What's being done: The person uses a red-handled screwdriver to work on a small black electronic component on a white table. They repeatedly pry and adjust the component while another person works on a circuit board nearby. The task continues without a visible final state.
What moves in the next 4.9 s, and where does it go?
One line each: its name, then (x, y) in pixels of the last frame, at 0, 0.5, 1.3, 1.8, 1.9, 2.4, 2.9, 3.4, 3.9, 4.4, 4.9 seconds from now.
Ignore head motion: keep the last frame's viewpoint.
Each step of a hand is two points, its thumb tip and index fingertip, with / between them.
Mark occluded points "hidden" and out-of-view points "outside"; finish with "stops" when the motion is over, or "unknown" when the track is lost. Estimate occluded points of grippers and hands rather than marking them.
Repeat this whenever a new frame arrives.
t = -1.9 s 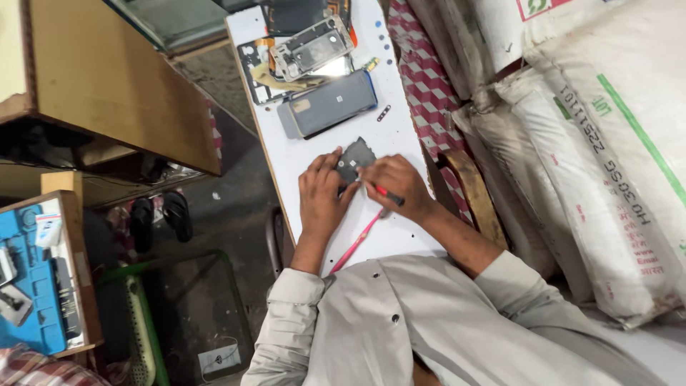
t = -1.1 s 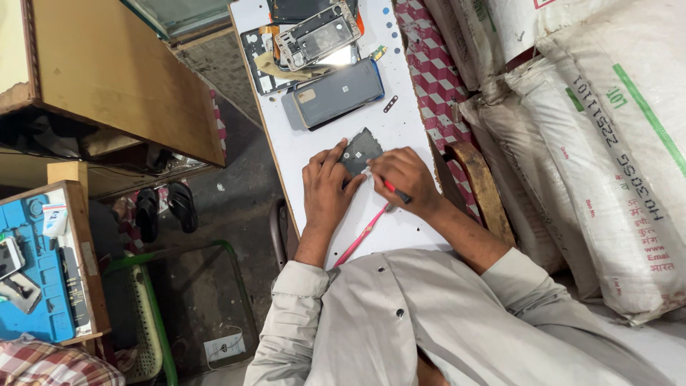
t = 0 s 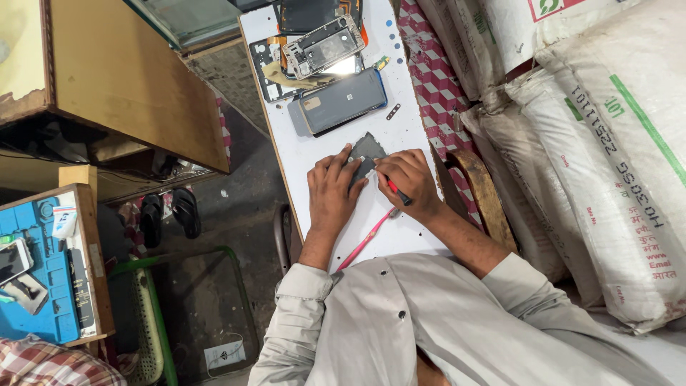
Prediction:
red-handled screwdriver: (392, 187) (392, 181) (395, 174) (405, 162) (406, 163) (397, 169) (393, 167) (398, 160) (400, 160) (403, 157) (402, 163)
right hand: (379, 172)/(379, 168) (377, 169)/(376, 165) (380, 166)/(378, 160) (386, 157)/(381, 153) (388, 156)/(382, 154) (378, 163)/(374, 158) (375, 163)/(372, 156) (379, 164)/(375, 153) stops

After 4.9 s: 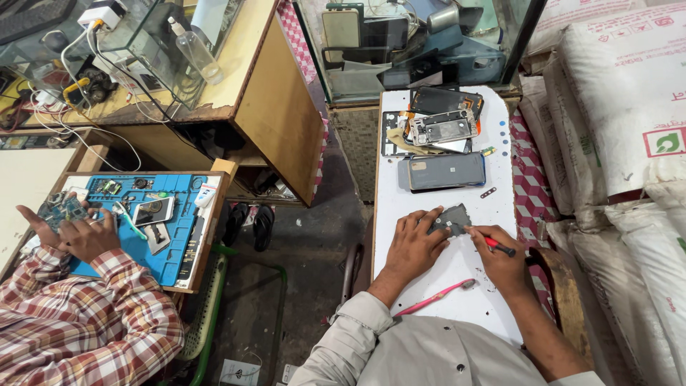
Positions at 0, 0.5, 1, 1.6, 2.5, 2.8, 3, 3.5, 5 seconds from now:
red-handled screwdriver: (491, 242) (482, 244) (473, 248) (489, 238) (507, 240) (504, 242) (503, 241) (500, 241) (494, 244)
right hand: (473, 233)/(470, 227) (465, 233)/(465, 226) (457, 237)/(459, 230) (469, 233)/(471, 214) (490, 235)/(481, 226) (497, 236)/(479, 231) (497, 234)/(479, 231) (490, 232)/(476, 232) (480, 231)/(481, 218)

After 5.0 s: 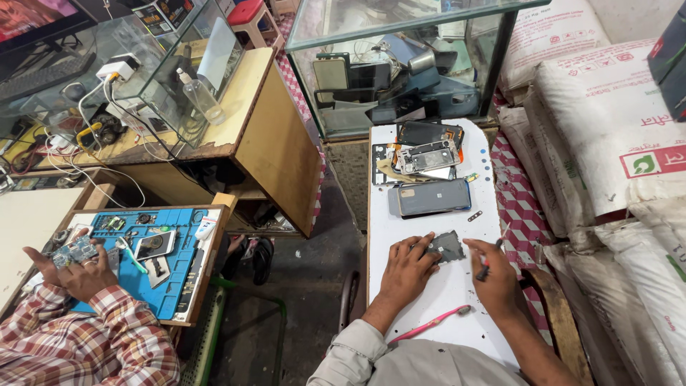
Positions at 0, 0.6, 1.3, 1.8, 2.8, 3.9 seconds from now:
red-handled screwdriver: (483, 265) (474, 256) (474, 252) (471, 251) (477, 254) (480, 273)
right hand: (469, 253)/(469, 240) (451, 262)/(455, 250) (449, 260)/(455, 246) (450, 259)/(453, 253) (454, 254)/(460, 244) (464, 259)/(458, 260)

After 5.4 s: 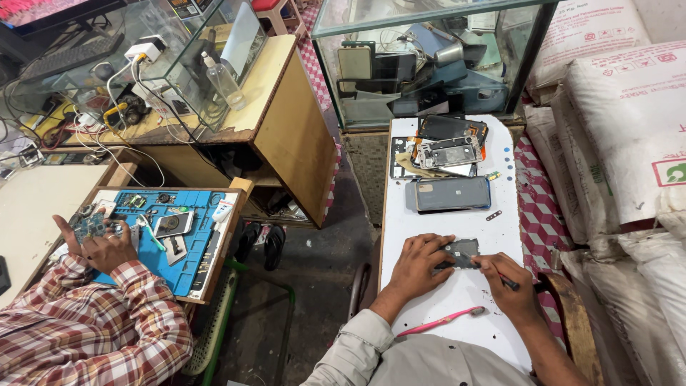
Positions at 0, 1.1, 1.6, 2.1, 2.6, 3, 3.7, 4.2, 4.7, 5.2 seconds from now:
red-handled screwdriver: (498, 276) (493, 276) (493, 277) (494, 279) (487, 275) (490, 272) (474, 254) (495, 257) (538, 291) (518, 295)
small black phone component: (462, 253) (461, 253) (461, 253) (461, 253) (459, 253) (460, 253) (455, 250) (468, 252) (484, 265) (479, 264)
left hand: (450, 274)/(449, 263) (450, 274)/(449, 263) (450, 274)/(448, 264) (450, 274)/(449, 263) (449, 275)/(448, 264) (450, 274)/(448, 264) (447, 273)/(444, 262) (458, 275)/(458, 263) (471, 287)/(474, 269) (467, 286)/(471, 269)
right hand: (482, 260)/(475, 259) (477, 259)/(471, 257) (476, 262)/(472, 259) (477, 265)/(471, 262) (471, 260)/(469, 256) (479, 264)/(470, 245) (460, 257)/(460, 250) (482, 258)/(485, 255) (541, 278)/(512, 276) (505, 280)/(502, 279)

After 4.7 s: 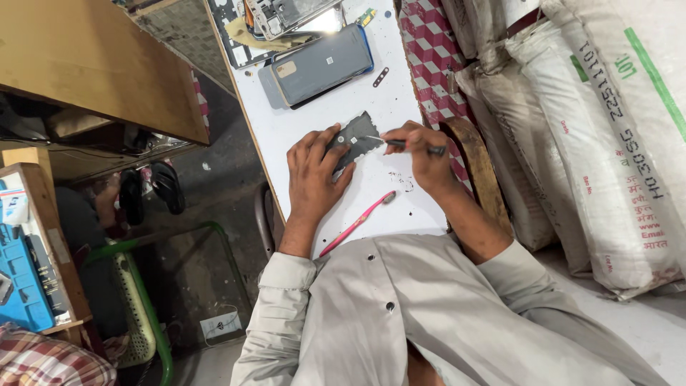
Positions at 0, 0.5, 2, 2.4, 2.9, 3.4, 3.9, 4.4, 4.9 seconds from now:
red-handled screwdriver: (413, 146) (396, 158) (402, 162) (398, 162) (398, 163) (401, 161) (400, 160) (403, 158) (397, 157)
right hand: (410, 132)/(385, 139) (379, 148)/(376, 148) (384, 145)/(383, 151) stops

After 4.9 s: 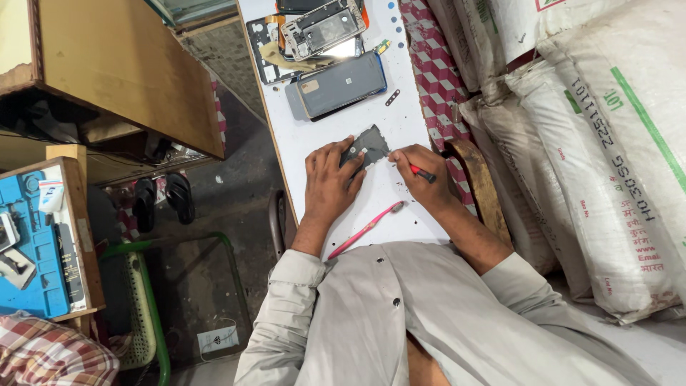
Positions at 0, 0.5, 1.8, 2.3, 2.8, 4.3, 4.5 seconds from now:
red-handled screwdriver: (413, 168) (412, 169) (401, 166) (399, 173) (401, 167) (402, 161) (405, 158)
left hand: (363, 176)/(360, 159) (364, 176)/(361, 159) (354, 176)/(347, 158) stops
right hand: (399, 153)/(394, 158) (397, 155)/(393, 157) (381, 157)/(384, 154) (379, 163)/(381, 158) (380, 158)/(382, 150) stops

